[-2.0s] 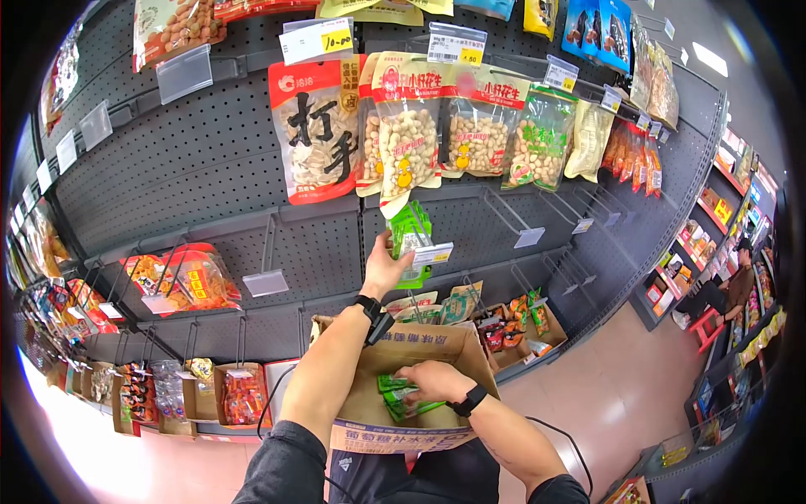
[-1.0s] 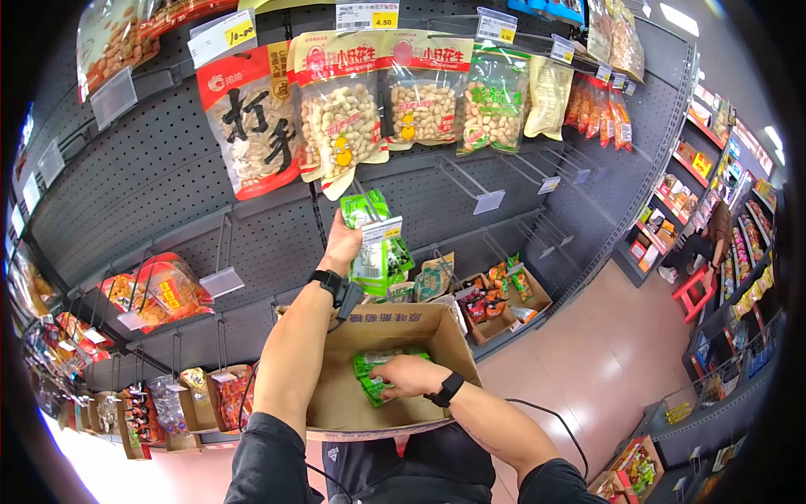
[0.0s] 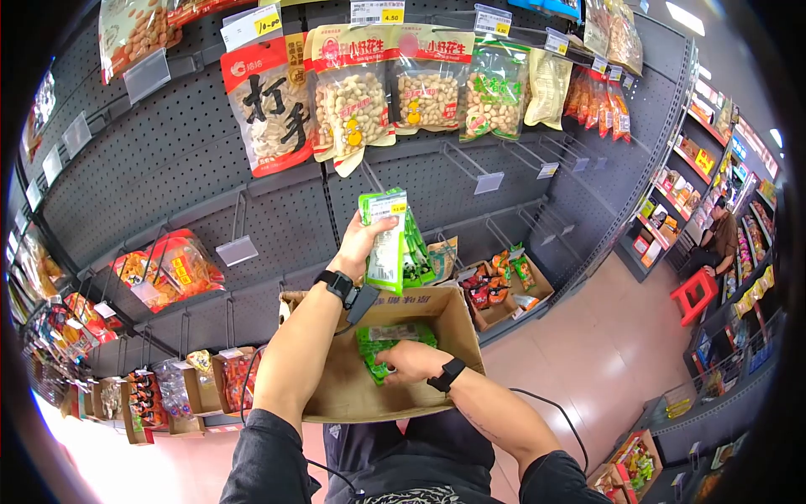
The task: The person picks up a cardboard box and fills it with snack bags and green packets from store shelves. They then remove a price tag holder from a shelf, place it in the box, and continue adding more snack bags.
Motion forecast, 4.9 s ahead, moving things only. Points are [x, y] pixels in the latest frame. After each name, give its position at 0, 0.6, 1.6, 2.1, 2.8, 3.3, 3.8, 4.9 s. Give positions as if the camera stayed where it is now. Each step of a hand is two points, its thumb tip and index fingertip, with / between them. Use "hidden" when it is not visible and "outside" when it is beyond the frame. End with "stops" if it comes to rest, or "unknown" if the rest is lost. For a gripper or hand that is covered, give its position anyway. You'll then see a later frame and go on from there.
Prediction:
bunch of green snack packets: [390, 243] [392, 242] [390, 245] [388, 242] [388, 253] [389, 275] [390, 318] [393, 378]
left hand: [395, 221]/[383, 208] [396, 222]/[383, 203] [393, 220]/[386, 209] [385, 223]/[376, 199] [376, 209]/[379, 192] [384, 220]/[382, 201] [380, 284]/[377, 274] [374, 355]/[368, 334]
right hand: [387, 384]/[377, 364] [389, 385]/[380, 368] [408, 282]/[420, 261] [392, 263]/[404, 225] [398, 255]/[393, 240] [391, 278]/[395, 248] [403, 330]/[393, 305] [405, 365]/[398, 356]

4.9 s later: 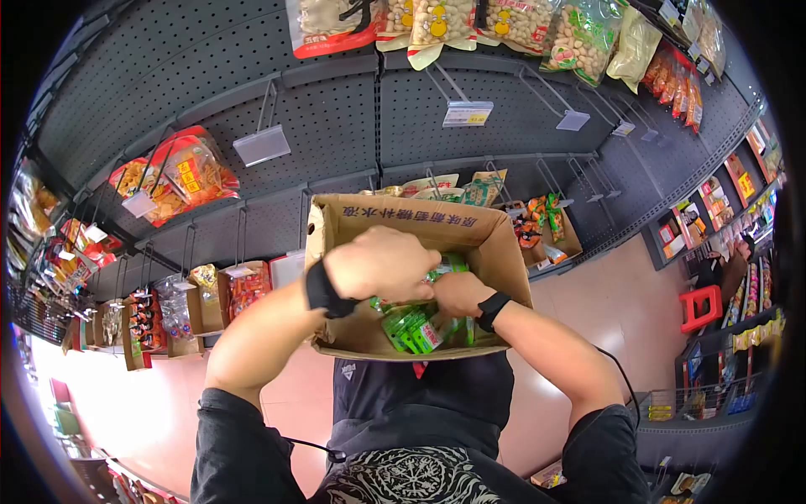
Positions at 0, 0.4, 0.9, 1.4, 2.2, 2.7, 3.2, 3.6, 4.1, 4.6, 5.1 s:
bunch of green snack packets: [422, 315] [417, 297] [417, 297] [417, 297] [417, 297] [417, 297] [417, 297] hidden hidden hidden hidden
green snack packet: hidden [445, 217] [485, 189] [478, 167] [474, 166] [458, 154] [427, 111] stops
green snack packet: hidden hidden hidden hidden hidden hidden hidden [427, 282] [434, 278] [451, 185] [453, 161]
left hand: [422, 295]/[417, 267] [426, 210]/[416, 201] [443, 293]/[428, 275] [426, 350]/[422, 333] [422, 350]/[422, 337] [434, 130]/[425, 126] [408, 106]/[401, 105] [406, 272]/[404, 272] [424, 252]/[430, 245] [432, 151]/[430, 158] [441, 119]/[437, 122]
right hand: [441, 304]/[433, 291] [448, 244]/[442, 233] [489, 151]/[479, 149] [480, 129]/[476, 119] [482, 126]/[481, 118] [473, 110]/[469, 107] [462, 104]/[461, 102] [449, 273]/[448, 266] [426, 273]/[433, 257] [475, 181]/[470, 177] [481, 126]/[476, 122]

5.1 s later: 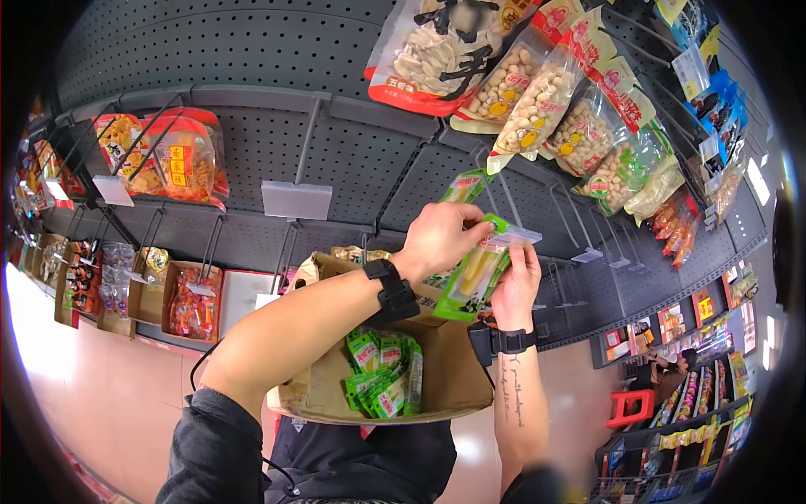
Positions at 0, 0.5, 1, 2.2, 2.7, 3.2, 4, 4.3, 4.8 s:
green snack packet: [476, 270] [465, 224] [461, 183] [461, 183] [461, 183] [461, 183] hidden hidden hidden
green snack packet: hidden hidden hidden [478, 277] [475, 267] [465, 237] [456, 188] stops
green snack packet: hidden hidden hidden hidden hidden hidden [398, 356] [450, 329] [470, 279]
left hand: [485, 228]/[476, 226] [471, 188]/[461, 187] [460, 248]/[446, 241] [489, 253]/[481, 245] [492, 232]/[489, 225] [473, 191]/[467, 186] [394, 349]/[397, 339] [449, 337]/[458, 323] [489, 247]/[478, 241]
right hand: [514, 243]/[510, 236] [495, 196]/[491, 195] [492, 252]/[489, 244] [513, 259]/[506, 252] [513, 241]/[510, 230] [497, 203]/[493, 200] [432, 319]/[431, 314] [479, 317]/[470, 301] [512, 254]/[505, 250]

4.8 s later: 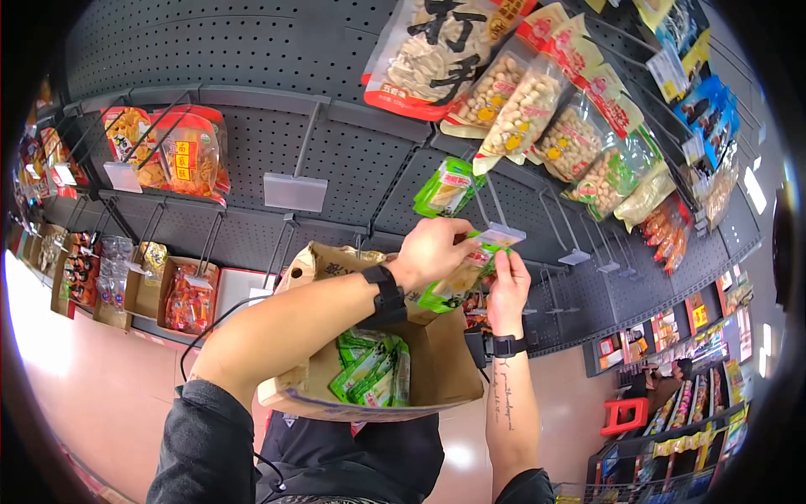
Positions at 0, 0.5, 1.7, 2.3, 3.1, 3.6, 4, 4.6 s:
green snack packet: [458, 277] [463, 269] [449, 193] [449, 193] [449, 193] [449, 193] hidden hidden
green snack packet: hidden hidden [382, 368] [416, 347] [467, 274] [459, 245] [451, 195] [451, 195]
left hand: [475, 245]/[466, 239] [479, 225]/[473, 224] [407, 365]/[407, 340] [441, 334]/[449, 329] [471, 240]/[467, 236] [467, 206]/[458, 204] [430, 227]/[419, 222] [407, 347]/[407, 338]
right hand: [499, 253]/[492, 249] [503, 238]/[498, 232] [418, 321]/[420, 313] [500, 291]/[486, 281] [491, 247]/[491, 237] [491, 212]/[486, 207] [483, 241]/[481, 236] [428, 325]/[430, 319]

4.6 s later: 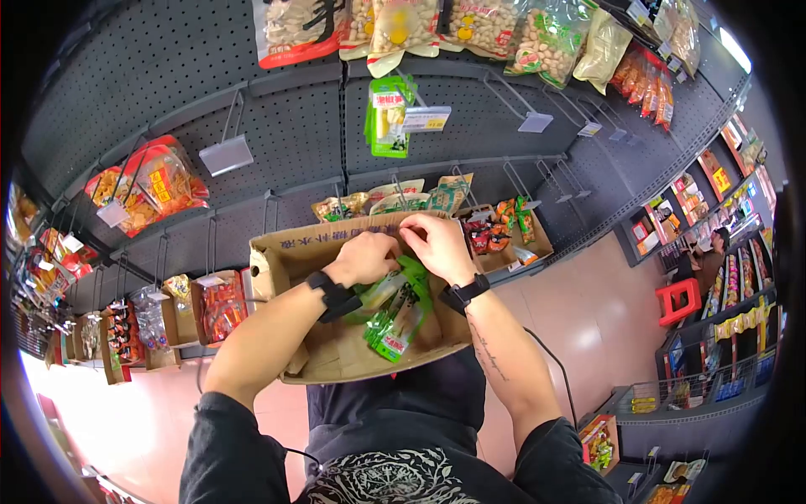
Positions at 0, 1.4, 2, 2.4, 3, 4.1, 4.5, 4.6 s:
green snack packet: [382, 290] [430, 175] [416, 155] [395, 114] [395, 114] [395, 114] [395, 114] hidden
green snack packet: hidden hidden hidden hidden [403, 281] [421, 171] [421, 155] [405, 140]
left hand: [395, 264]/[395, 256] [410, 140]/[406, 137] [387, 107]/[383, 107] [395, 173]/[384, 174] [381, 284]/[386, 270] [394, 127]/[391, 131] [388, 116]/[385, 122] [381, 103]/[375, 107]
right hand: [403, 235]/[405, 228] [441, 141]/[437, 135] [426, 108]/[421, 108] [439, 147]/[437, 148] [395, 246]/[393, 228] [436, 134]/[430, 129] [425, 108]/[420, 111] [417, 98]/[416, 102]

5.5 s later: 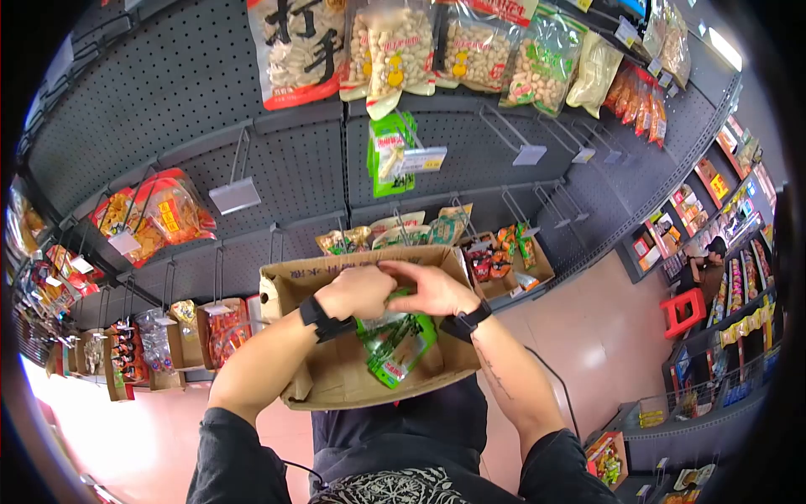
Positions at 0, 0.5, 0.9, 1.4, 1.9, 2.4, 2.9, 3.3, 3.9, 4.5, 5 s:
green snack packet: [384, 318] [425, 214] [424, 200] [390, 161] [389, 153] [389, 153] [389, 153] hidden hidden hidden hidden
green snack packet: hidden hidden hidden hidden [391, 315] [423, 263] [428, 208] [403, 183] [394, 156] stops
green snack packet: hidden hidden hidden hidden hidden hidden hidden hidden [390, 326] [403, 277] [412, 204]
left hand: [386, 304]/[383, 296] [409, 187]/[399, 181] [400, 164]/[396, 166] [382, 148]/[368, 151] [371, 332]/[371, 318] [402, 237]/[397, 232] [402, 164]/[401, 167] [386, 138]/[380, 142] [382, 328]/[388, 319] [399, 242]/[397, 234] [403, 175]/[400, 173]
right hand: [390, 303]/[384, 271] [431, 191]/[428, 183] [433, 164]/[430, 160] [433, 146]/[433, 147] [395, 267]/[397, 265] [424, 234]/[425, 223] [435, 162]/[430, 158] [417, 138]/[417, 136] [400, 256]/[403, 252] [417, 251]/[411, 247] [432, 177]/[427, 174]

